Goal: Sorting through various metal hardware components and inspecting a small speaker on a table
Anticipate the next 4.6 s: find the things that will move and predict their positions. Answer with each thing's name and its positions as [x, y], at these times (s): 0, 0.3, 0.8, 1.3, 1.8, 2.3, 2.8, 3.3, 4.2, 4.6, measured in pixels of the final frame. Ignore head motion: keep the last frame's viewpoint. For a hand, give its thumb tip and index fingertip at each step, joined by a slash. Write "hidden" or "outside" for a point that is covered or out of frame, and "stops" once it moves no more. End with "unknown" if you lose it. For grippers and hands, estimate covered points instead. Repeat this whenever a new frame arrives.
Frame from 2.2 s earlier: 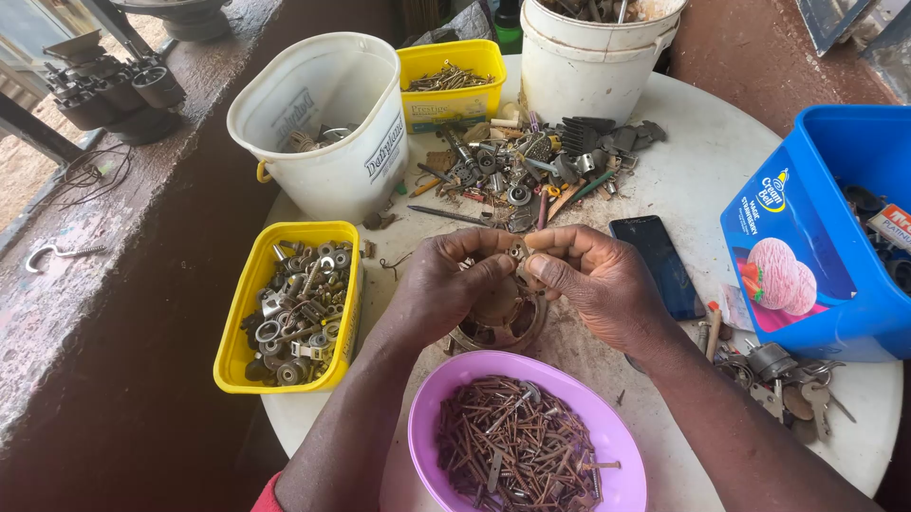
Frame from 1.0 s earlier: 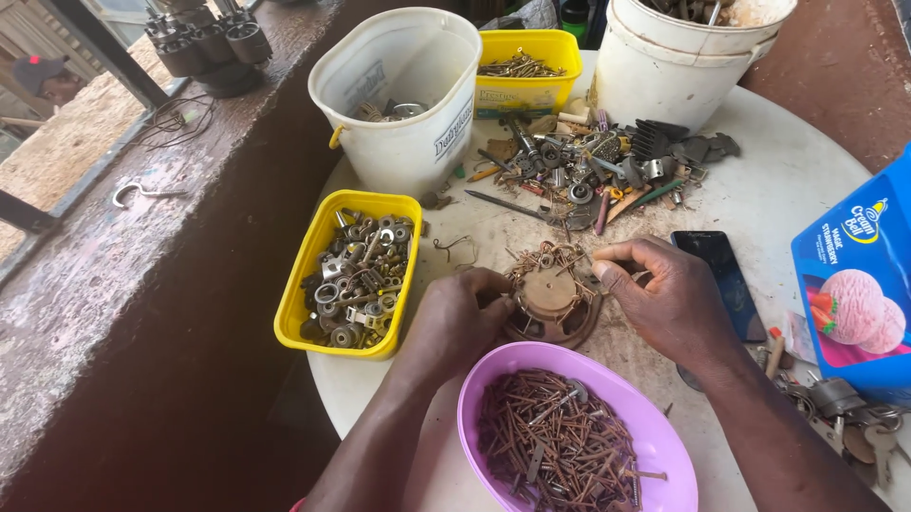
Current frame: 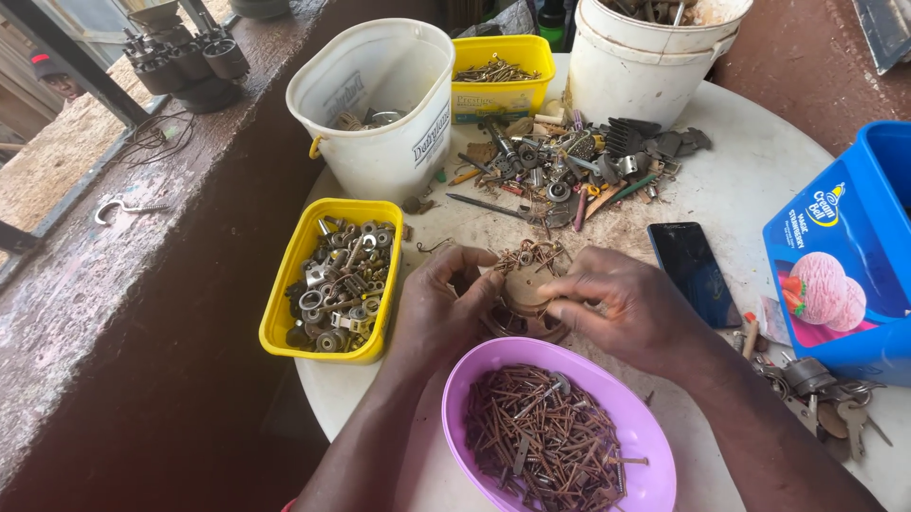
left hand: [499, 277]/[494, 259] [494, 314]/[513, 291] [519, 333]/[521, 307] [500, 297]/[499, 301] [544, 365]/[546, 367] [506, 305]/[513, 301] [519, 241]/[510, 229] [509, 243]/[523, 233] [542, 324]/[560, 324] [521, 267]/[531, 253]
right hand: [551, 303]/[539, 291] [539, 312]/[527, 300] [524, 313]/[534, 312] [563, 425]/[537, 400] [567, 299]/[560, 273] [564, 283]/[560, 278] [556, 260]/[549, 251] [563, 264]/[556, 257] stops

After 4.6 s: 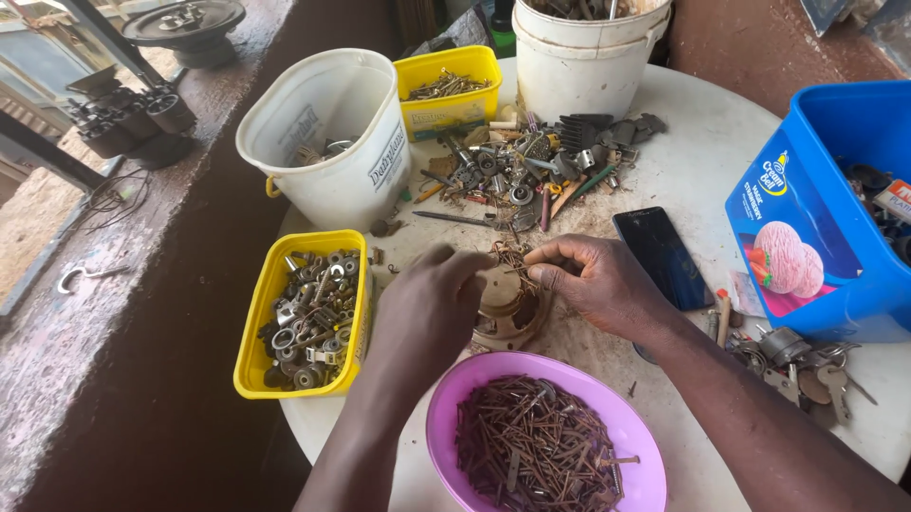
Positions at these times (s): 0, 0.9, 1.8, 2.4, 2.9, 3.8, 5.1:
left hand: [483, 277]/[492, 262] [473, 253]/[477, 248] [502, 271]/[503, 268] [456, 251]/[454, 241] [456, 254]/[468, 245] [440, 271]/[450, 265] [480, 247]/[485, 252]
right hand: [533, 267]/[527, 260] [546, 258]/[541, 249] [512, 275]/[520, 270] [549, 285]/[531, 273] [537, 291]/[524, 279] [549, 269]/[538, 259] [530, 264]/[512, 256]

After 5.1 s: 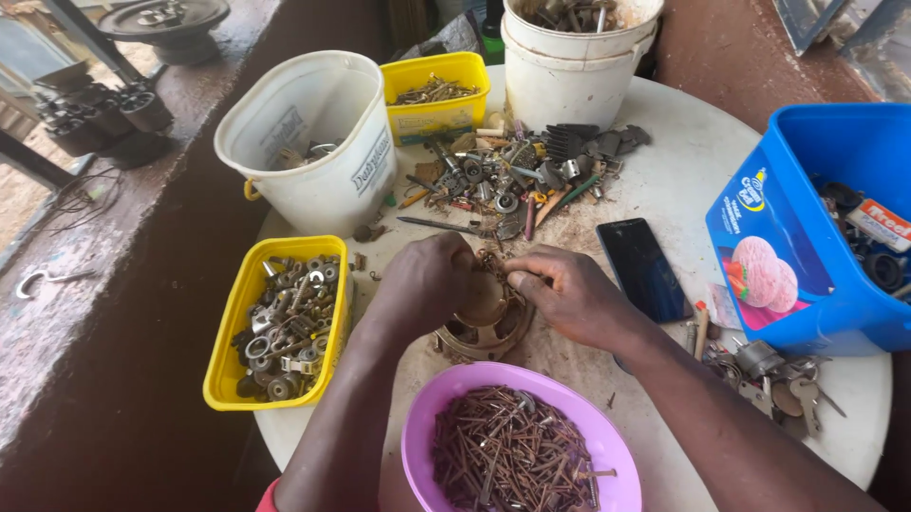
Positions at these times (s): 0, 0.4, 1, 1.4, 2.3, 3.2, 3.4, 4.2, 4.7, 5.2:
left hand: [464, 256]/[470, 261] [473, 271]/[489, 254] [476, 273]/[487, 263] [458, 256]/[468, 246] [458, 261]/[468, 252] [486, 250]/[493, 247] [462, 240]/[470, 232] [432, 247]/[436, 213] [472, 272]/[476, 268] [471, 274]/[474, 273]
right hand: [513, 275]/[496, 266] [506, 265]/[490, 245] [489, 282]/[482, 266] [492, 279]/[487, 265] [512, 280]/[505, 270] [509, 274]/[499, 267] [514, 268]/[503, 264] [475, 264]/[475, 250] [517, 270]/[505, 262] [518, 283]/[514, 271]

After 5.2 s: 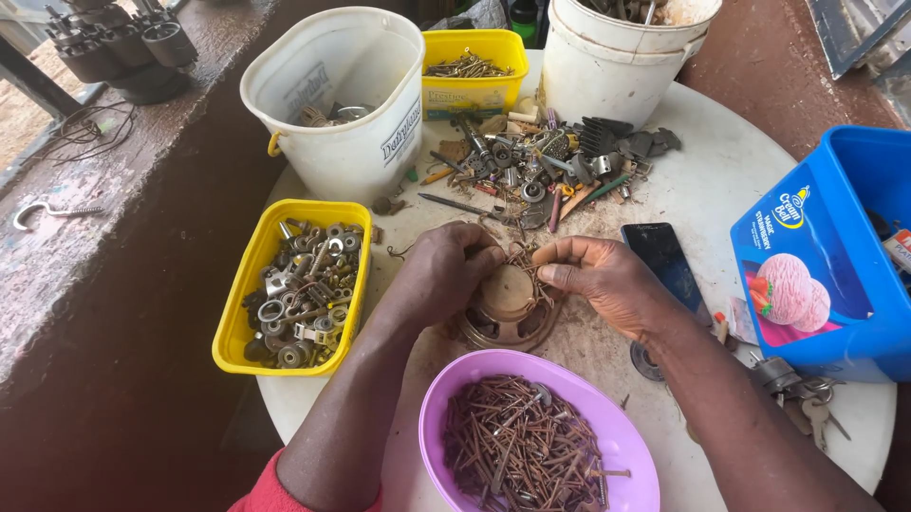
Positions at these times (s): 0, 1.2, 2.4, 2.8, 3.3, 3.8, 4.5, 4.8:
left hand: [498, 260]/[499, 259] [488, 255]/[488, 251] [475, 261]/[484, 253] [468, 245]/[478, 238] [490, 260]/[500, 251] [490, 249]/[499, 223] [486, 248]/[498, 234] [452, 271]/[490, 242]
right hand: [542, 275]/[537, 262] [579, 251]/[577, 237] [534, 248]/[530, 238] [540, 243]/[538, 229] [545, 239]/[539, 225] [547, 239]/[542, 226] [582, 230]/[573, 213] [553, 408]/[540, 397]

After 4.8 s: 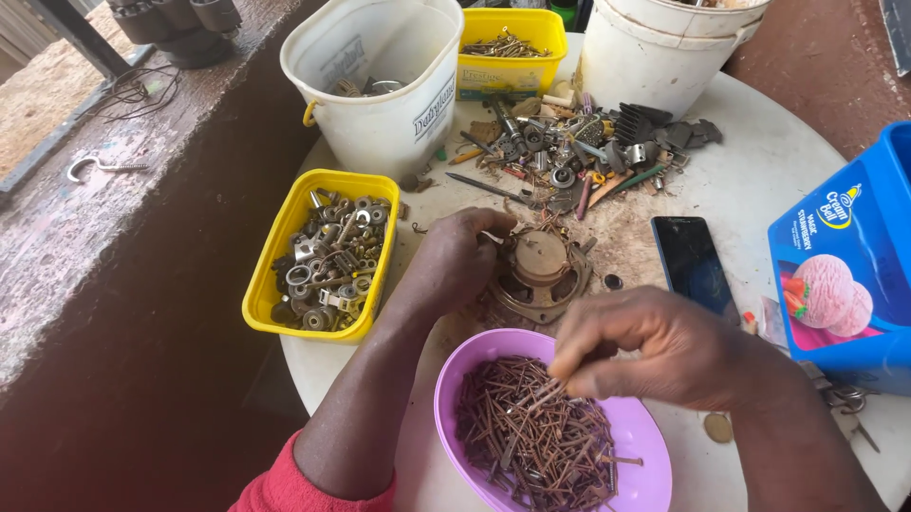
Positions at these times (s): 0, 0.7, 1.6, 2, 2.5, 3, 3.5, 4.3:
small bunch of rusty nails: hidden hidden [576, 218] [576, 222] [593, 217] [564, 313] hidden hidden
left hand: [475, 251]/[515, 225] [500, 246]/[512, 240] [498, 244]/[507, 239] [492, 228]/[504, 220] [493, 210]/[507, 199] [546, 381]/[533, 377] [476, 280]/[504, 273] [498, 243]/[507, 234]
right hand: [570, 389]/[557, 377] [551, 227]/[551, 205] [585, 203]/[576, 199] [592, 206]/[580, 200] [611, 198]/[597, 191] [568, 297]/[533, 305] [585, 374]/[528, 365] [591, 238]/[577, 229]

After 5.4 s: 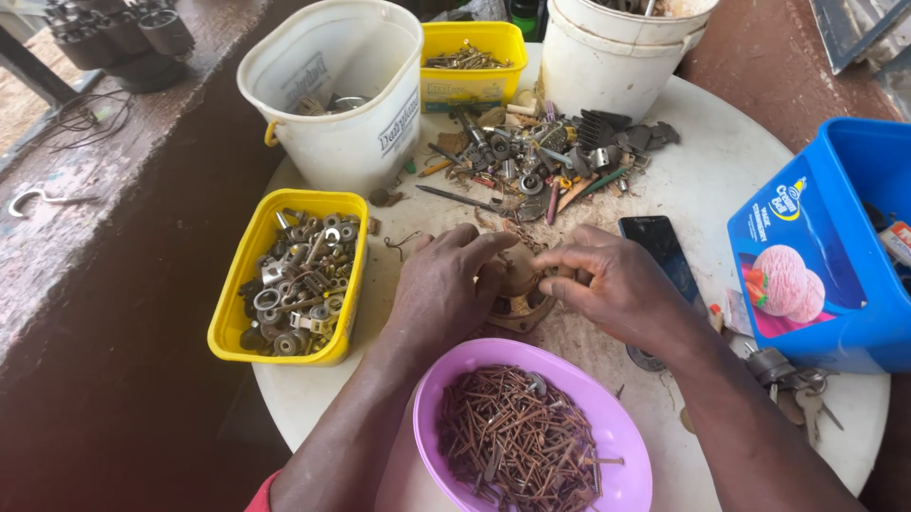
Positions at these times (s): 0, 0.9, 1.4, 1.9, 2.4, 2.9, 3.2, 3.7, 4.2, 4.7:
left hand: [498, 267]/[516, 243] [501, 269]/[508, 256] [507, 265]/[508, 253] [507, 267]/[504, 255] [506, 264]/[495, 261] [526, 292]/[513, 293] [524, 366]/[532, 346] [497, 324]/[497, 329] [516, 255]/[518, 239] [495, 239]/[501, 229]
right hand: [546, 283]/[533, 258] [534, 249]/[530, 246] [544, 275]/[537, 248] [528, 275]/[537, 273] [552, 393]/[563, 392] [562, 258]/[555, 249] [554, 261]/[548, 261] [572, 237]/[572, 242] [542, 258]/[540, 249] [563, 253]/[562, 254]

